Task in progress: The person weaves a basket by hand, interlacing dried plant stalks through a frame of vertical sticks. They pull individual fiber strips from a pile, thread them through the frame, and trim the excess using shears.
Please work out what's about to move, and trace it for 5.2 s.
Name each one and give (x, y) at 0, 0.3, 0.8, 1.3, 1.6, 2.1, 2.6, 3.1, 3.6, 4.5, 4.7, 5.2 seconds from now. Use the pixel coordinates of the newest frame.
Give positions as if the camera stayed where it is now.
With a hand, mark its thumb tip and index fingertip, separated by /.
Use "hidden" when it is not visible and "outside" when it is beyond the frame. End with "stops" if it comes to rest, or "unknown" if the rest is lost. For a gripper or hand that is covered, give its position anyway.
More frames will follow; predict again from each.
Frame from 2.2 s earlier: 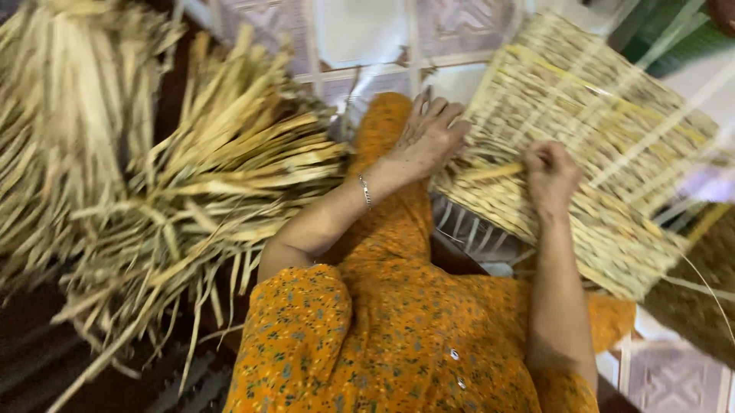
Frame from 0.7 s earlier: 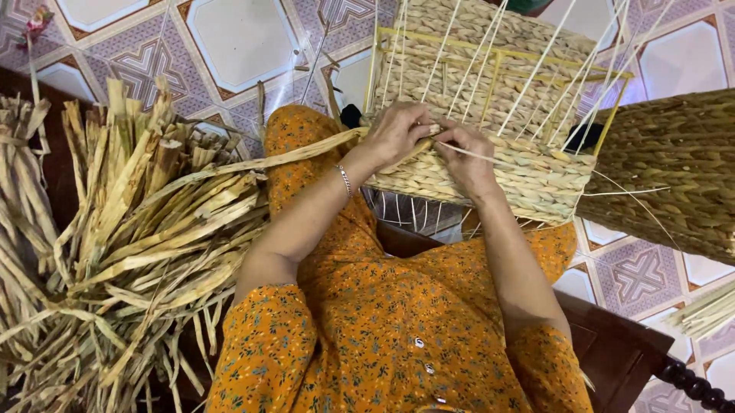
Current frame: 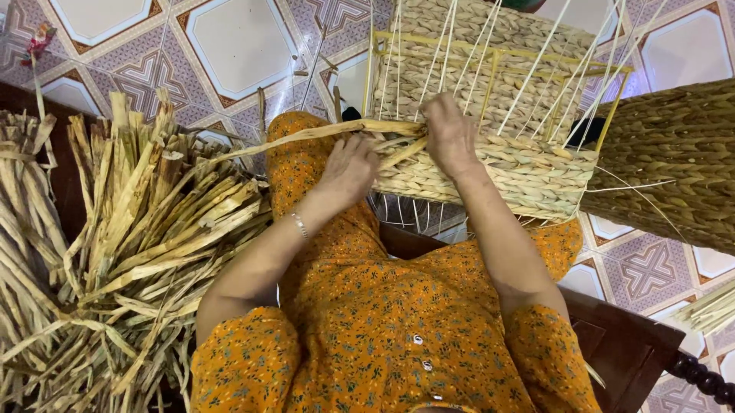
long dried fiber strip: (322, 132) (280, 141) (320, 128) (306, 167) (310, 167) (383, 131) (363, 129) (364, 131) (351, 136) (306, 75) (347, 84) (306, 95)
dried fiber strip: (400, 154) (390, 144) (417, 116) (400, 155) (312, 145) (394, 153) (374, 157) (375, 160) (363, 158) (368, 153) (305, 144) (297, 109)
left hand: (366, 170)/(366, 165) (360, 140)/(345, 147) (391, 138)/(403, 136) (382, 103)/(397, 117) (402, 134)/(416, 138) (365, 123)/(363, 113) (340, 137)/(333, 137) (341, 132)/(339, 132) (328, 147)/(319, 146) (342, 142)/(335, 132) (391, 168)/(379, 151) (378, 121)/(385, 117)
right hand: (432, 118)/(425, 106) (425, 130)/(415, 124) (428, 134)/(421, 134) (425, 130)/(419, 125) (425, 129)/(421, 128) (420, 129)/(421, 134) (427, 122)/(426, 126) (429, 120)/(429, 118) (451, 93)/(441, 101) (416, 119)/(432, 100) (419, 116)/(423, 92) (410, 146)/(406, 133)

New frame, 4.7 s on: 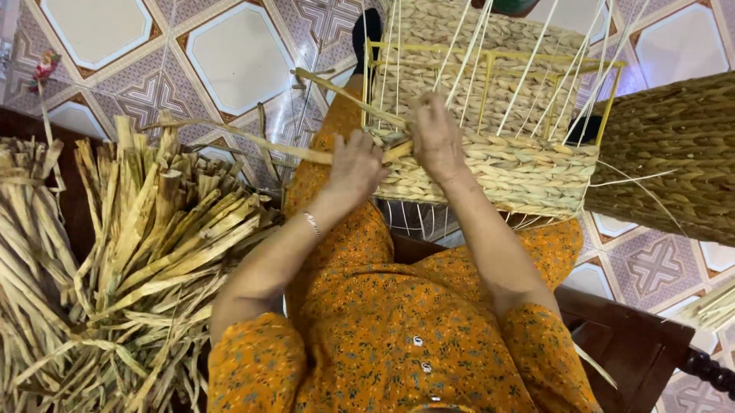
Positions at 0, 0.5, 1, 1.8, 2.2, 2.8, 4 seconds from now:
long dried fiber strip: (339, 92) (299, 105) (312, 104) (383, 149) (325, 114) (384, 154) (306, 146)
dried fiber strip: (301, 153) (291, 119) (360, 113) (354, 105) (315, 145) (289, 141) (340, 121)
left hand: (387, 172)/(375, 156) (371, 126)/(378, 122) (401, 145)/(393, 127) (374, 110)/(382, 108) (392, 147)/(396, 145) (365, 138)/(355, 136) (373, 165)/(366, 139)
right hand: (413, 119)/(414, 96) (404, 150)/(400, 136) (409, 133)/(406, 138) (408, 133)/(403, 132) (403, 127)/(400, 130) (402, 124)/(403, 131) (399, 121)/(398, 114)

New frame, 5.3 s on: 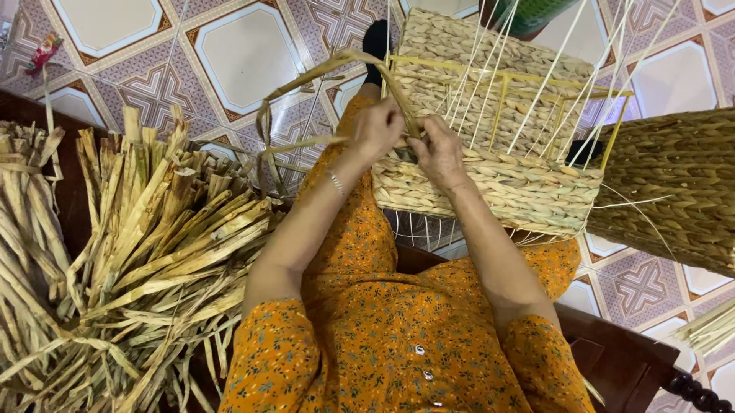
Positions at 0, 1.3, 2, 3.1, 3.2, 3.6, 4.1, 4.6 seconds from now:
long dried fiber strip: (316, 141) (360, 167) (392, 156) (390, 74) (389, 74) (354, 138) (306, 79) (506, 126)
dried fiber strip: (339, 60) (369, 134) (371, 126) (297, 142) (298, 146) (293, 163) (284, 163) (290, 143)
left hand: (394, 120)/(399, 114) (361, 129)/(355, 107) (366, 145)/(360, 131) (380, 106)/(387, 89) (380, 107)/(382, 85) (330, 104)/(333, 112) (335, 85)/(353, 90) (365, 133)/(362, 134)
right hand: (410, 138)/(413, 127) (413, 121)/(400, 100) (424, 106)/(443, 94) (379, 126)/(382, 136) (371, 128)/(377, 140) (389, 131)/(384, 124) (371, 144)/(372, 121) (393, 121)/(396, 136)

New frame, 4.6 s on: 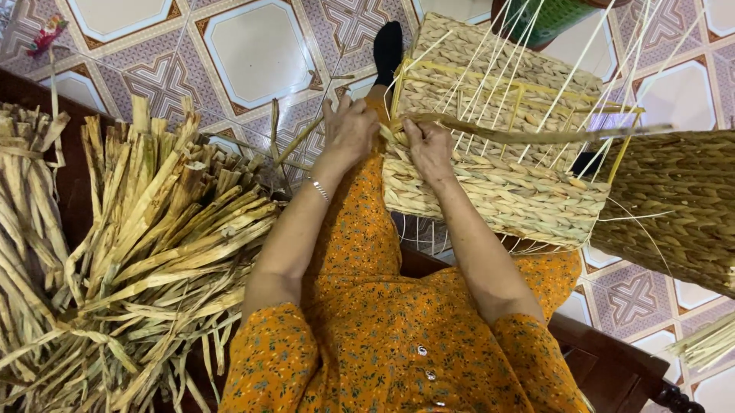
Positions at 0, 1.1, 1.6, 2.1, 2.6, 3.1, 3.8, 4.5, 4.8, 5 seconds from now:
long dried fiber strip: (517, 135) (414, 98) (450, 102) (413, 105) (437, 94) (444, 118) (447, 241) (465, 235) stops
dried fiber strip: (301, 138) (469, 110) (428, 81) (407, 92) (418, 135) (432, 53) (435, 70) (478, 119) (478, 152) (468, 142)
left hand: (376, 133)/(374, 133) (399, 126)/(398, 110) (385, 118)/(383, 116) (367, 133)/(365, 136) (386, 132)/(388, 133) (410, 104)/(402, 103) (408, 124)/(408, 118) (402, 133)/(398, 128) (405, 122)/(407, 105) (409, 114)/(410, 85)
right hand: (405, 123)/(406, 137) (429, 132)/(427, 138) (439, 137)/(452, 125) (398, 133)/(410, 101) (418, 128)/(420, 106) (436, 169)/(426, 164) (428, 180)/(421, 175) (441, 132)/(440, 140) (433, 151)/(436, 154) (436, 159)/(426, 176)

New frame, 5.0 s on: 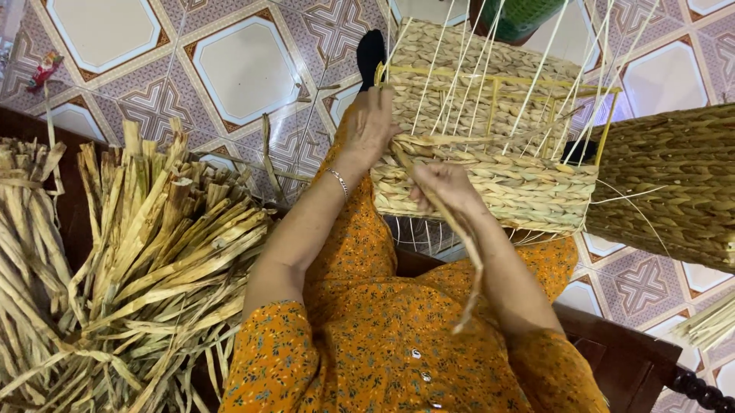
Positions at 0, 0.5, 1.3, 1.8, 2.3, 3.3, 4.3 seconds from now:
long dried fiber strip: (462, 232) (427, 124) (519, 162) (529, 167) (455, 167) (523, 164) (467, 202)
dried fiber strip: (454, 140) (521, 156) (449, 174) (436, 153) (522, 104) (460, 178) (566, 139)
left hand: (393, 119)/(392, 90) (413, 155)/(419, 140) (402, 134)/(402, 138) (410, 136)/(423, 116) (431, 165)/(428, 154) (415, 136)/(412, 142) (446, 168)/(434, 155)
right hand: (421, 160)/(414, 177) (448, 117)/(444, 117) (431, 140)/(449, 139) (453, 157)/(457, 158) (457, 116)/(462, 115) (443, 154)/(462, 160) (478, 123)/(487, 132)

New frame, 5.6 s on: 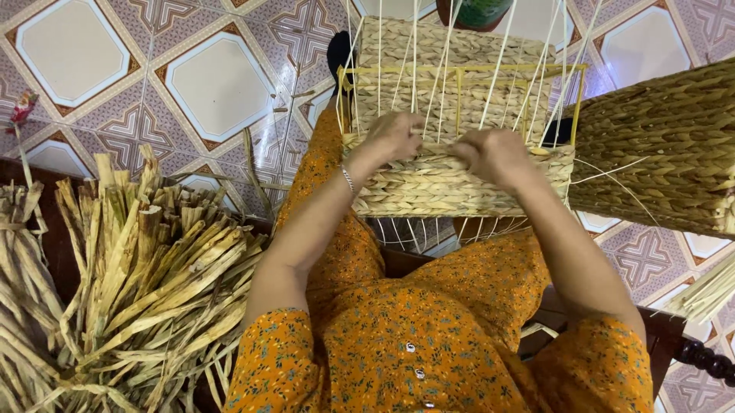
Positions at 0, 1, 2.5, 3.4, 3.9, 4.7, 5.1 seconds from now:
long dried fiber strip: (442, 150) (451, 171) (442, 159) (463, 177) (424, 162) (441, 169) (435, 139)
dried fiber strip: (540, 153) (511, 148) hidden hidden hidden hidden hidden
pale dried fiber strip: hidden hidden (263, 200) (415, 133) (539, 169) (558, 181) (557, 187)
left hand: (414, 142)/(423, 131) (403, 144)/(413, 144) (253, 204)/(255, 200) (413, 140)/(414, 126) (409, 152)/(409, 156) (408, 134)/(423, 113) (422, 159)/(438, 142)
right hand: (448, 149)/(453, 150) (434, 138)/(453, 136) (466, 136)/(476, 133) unknown

